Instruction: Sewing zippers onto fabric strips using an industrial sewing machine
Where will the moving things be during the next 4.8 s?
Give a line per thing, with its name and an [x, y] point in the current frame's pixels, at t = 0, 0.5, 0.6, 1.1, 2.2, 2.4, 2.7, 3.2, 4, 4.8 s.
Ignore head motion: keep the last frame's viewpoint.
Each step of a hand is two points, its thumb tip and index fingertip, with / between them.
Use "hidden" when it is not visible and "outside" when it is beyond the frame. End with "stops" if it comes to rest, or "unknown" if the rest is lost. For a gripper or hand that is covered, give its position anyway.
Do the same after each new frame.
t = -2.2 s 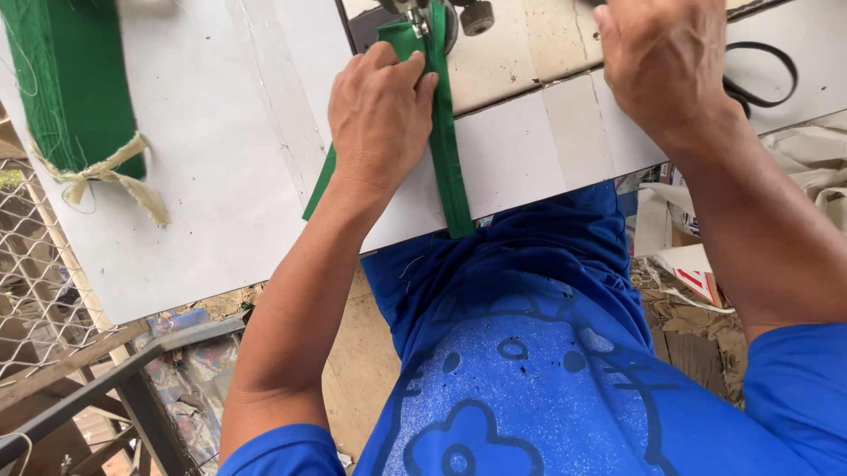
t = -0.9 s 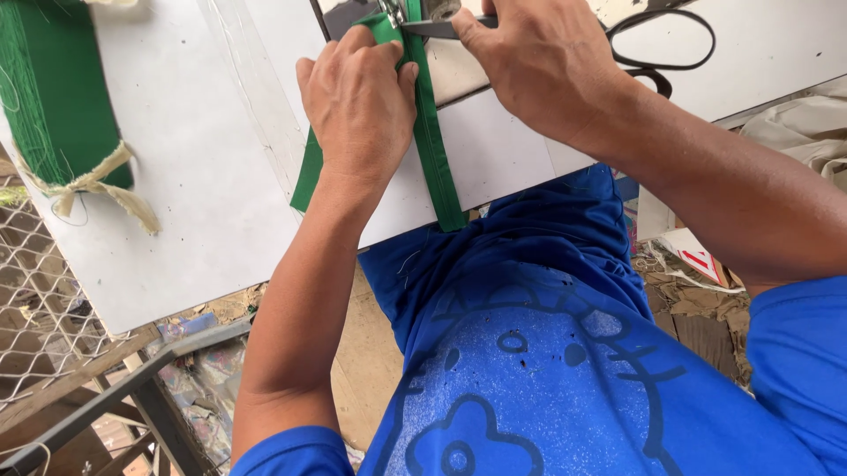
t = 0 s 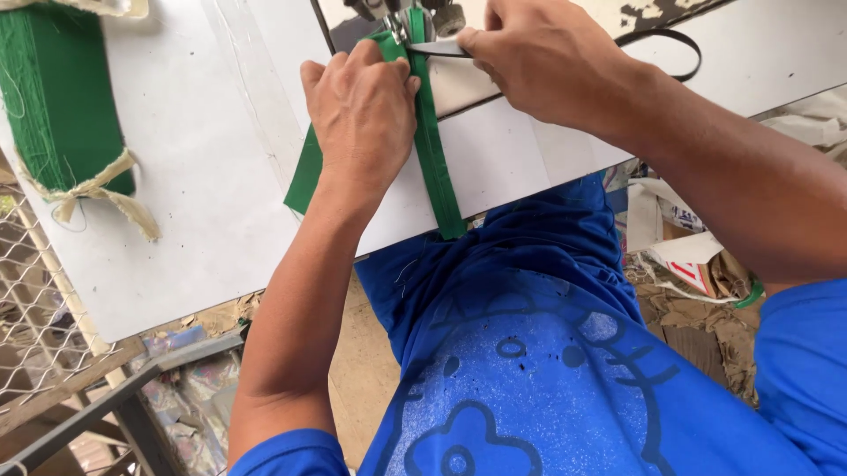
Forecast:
black tailor's scissors: [615, 45] [598, 9] stops
green fabric strip: [308, 159] [316, 168] [315, 166] [345, 173] [349, 180] [345, 177] [332, 172] [319, 164] [400, 124] [410, 136]
green zipper: [430, 139] [433, 136] [434, 137] [458, 130] [461, 135] [459, 131] [446, 129] [437, 129] stops
left hand: [411, 78]/[404, 94] [409, 77]/[402, 77] [408, 74]/[403, 58] [415, 83]/[410, 54] [422, 86]/[410, 57] [418, 85]/[406, 52] [411, 71]/[404, 45] [407, 69]/[405, 77] [432, 134]/[407, 121] [444, 171]/[444, 170]
right hand: [494, 47]/[475, 40] [448, 58]/[431, 46] [429, 75]/[412, 52] [423, 62]/[419, 47] unknown

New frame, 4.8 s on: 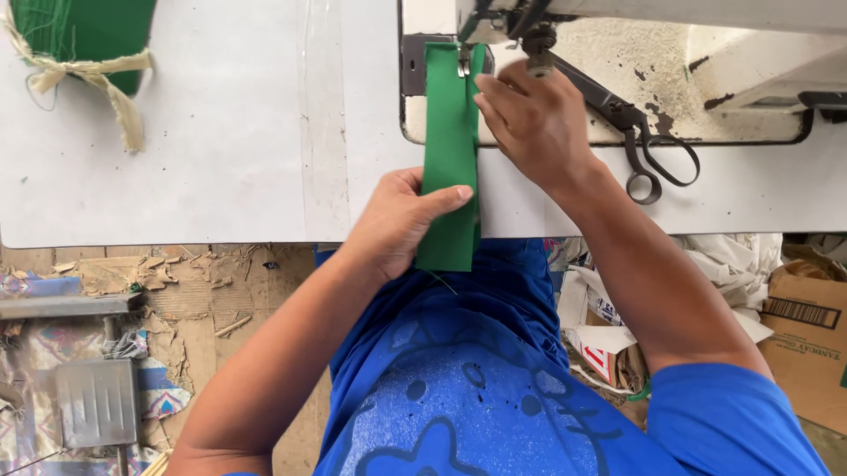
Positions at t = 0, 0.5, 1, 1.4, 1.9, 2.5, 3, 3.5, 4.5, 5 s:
green fabric strip: [449, 152] [444, 152] [435, 152] [441, 156] [441, 160] [439, 155] [440, 167] [450, 176] [444, 85] [453, 139]
green zipper: [475, 152] [472, 126] [457, 106] [472, 148] [470, 173] [476, 143] [477, 159] [481, 180] [461, 198] [482, 144]
left hand: [469, 193]/[465, 192] [469, 201]/[464, 194] [466, 205]/[462, 202] [463, 205]/[458, 203] [468, 207]/[460, 210] [445, 205]/[442, 217] [435, 213]/[429, 245] [449, 208]/[436, 266] [480, 134]/[482, 126] [463, 202]/[477, 205]

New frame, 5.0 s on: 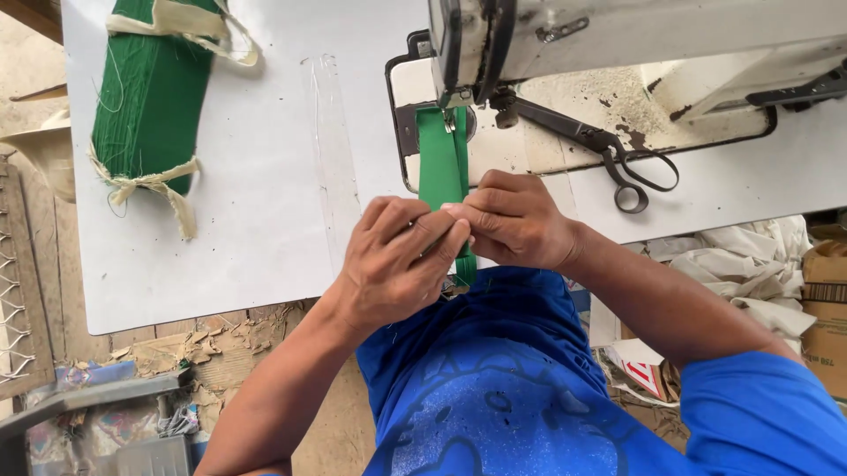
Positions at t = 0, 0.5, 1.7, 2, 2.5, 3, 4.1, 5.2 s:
green fabric strip: [439, 178] [443, 177] [444, 195] [449, 200] [452, 193] [453, 192] [460, 198] [466, 204]
green zipper: [463, 178] [463, 179] [465, 197] [471, 202] [474, 200] stops
left hand: [455, 227]/[467, 228] [452, 219]/[463, 222] [494, 325]/[469, 320] [502, 294]/[479, 317] [494, 290]/[493, 292] [498, 294]/[498, 288] [445, 187]/[445, 185] [450, 190]/[450, 191]
right hand: [458, 227]/[442, 212] [461, 146]/[447, 143] [468, 249]/[464, 250] [472, 256]/[467, 257] [470, 258]/[469, 258] [472, 257]/[470, 258] [484, 262]/[475, 257] [486, 261]/[478, 258]

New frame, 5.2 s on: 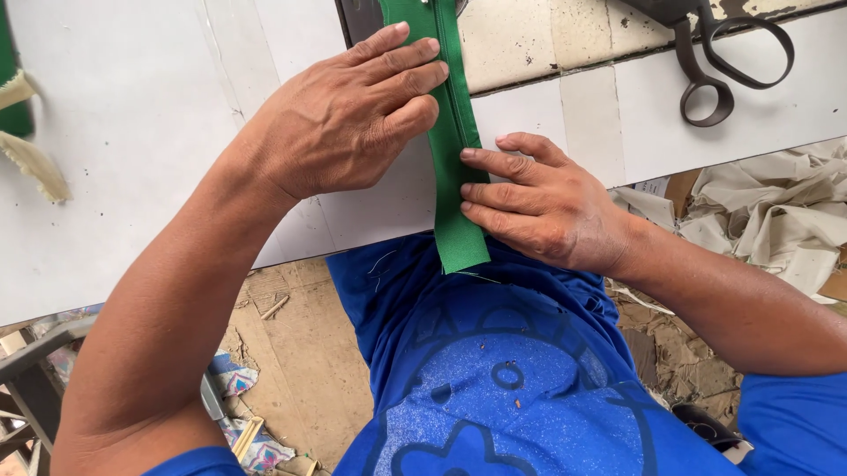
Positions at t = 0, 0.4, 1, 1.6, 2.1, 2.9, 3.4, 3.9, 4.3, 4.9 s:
green fabric strip: [447, 132] [442, 144] [420, 95] [407, 51] [400, 47] [406, 49] [417, 60] outside [430, 28] [440, 28]
green zipper: [464, 122] [465, 124] [453, 85] [447, 66] [453, 102] [450, 83] [462, 118] [446, 59] stops
left hand: [421, 110]/[422, 111] [436, 192]/[449, 118] [440, 214]/[458, 130] [430, 137]/[433, 47] unknown
right hand: [478, 219]/[467, 212] [473, 220]/[464, 212] [465, 215]/[461, 202] [440, 126]/[438, 119] [432, 80]/[427, 74] [443, 96]/[438, 92] [451, 105]/[445, 93] [440, 49]/[430, 35] [440, 20]/[431, 21] [455, 21]/[490, 32]

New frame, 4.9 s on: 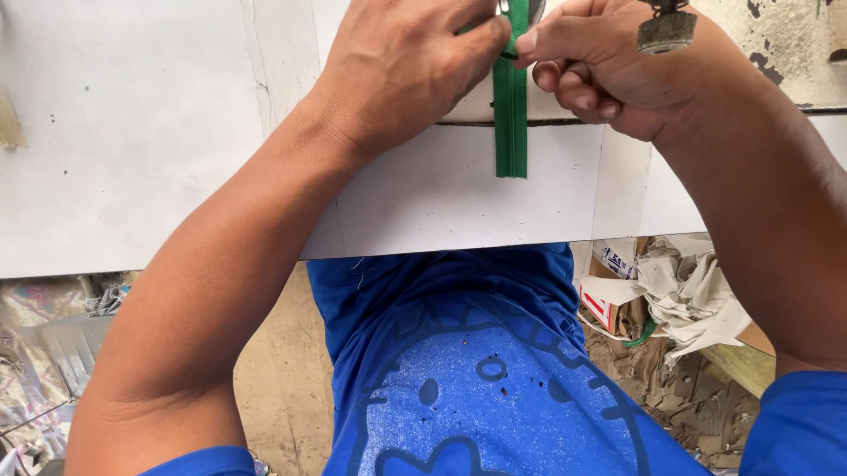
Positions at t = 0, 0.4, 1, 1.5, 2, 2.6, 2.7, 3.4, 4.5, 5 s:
black tailor's scissors: [712, 64] [712, 64] [712, 64] [712, 64] [712, 64] [712, 64] [712, 64] [712, 64] [712, 64] [729, 60]
green fabric strip: [507, 48] [483, 37] [505, 17] [481, 9] [483, 5] outside [493, 4] outside outside outside
green zipper: [511, 93] [511, 93] [504, 89] [508, 92] [510, 76] [510, 63] [509, 54] [503, 27] [499, 3] outside
left hand: [480, 25]/[464, 53] [508, 76]/[486, 26] [479, 17]/[458, 29] [475, 48]/[476, 59] [485, 53]/[458, 78] [488, 36]/[448, 71] [478, 33]/[454, 52] [469, 13]/[449, 32] outside unknown
right hand: [519, 43]/[554, 64] [519, 26]/[523, 32] [510, 28]/[515, 26] [513, 26]/[524, 64] [506, 104]/[508, 87] [501, 108]/[507, 90] [498, 95]/[505, 72] [499, 65]/[500, 44] unknown

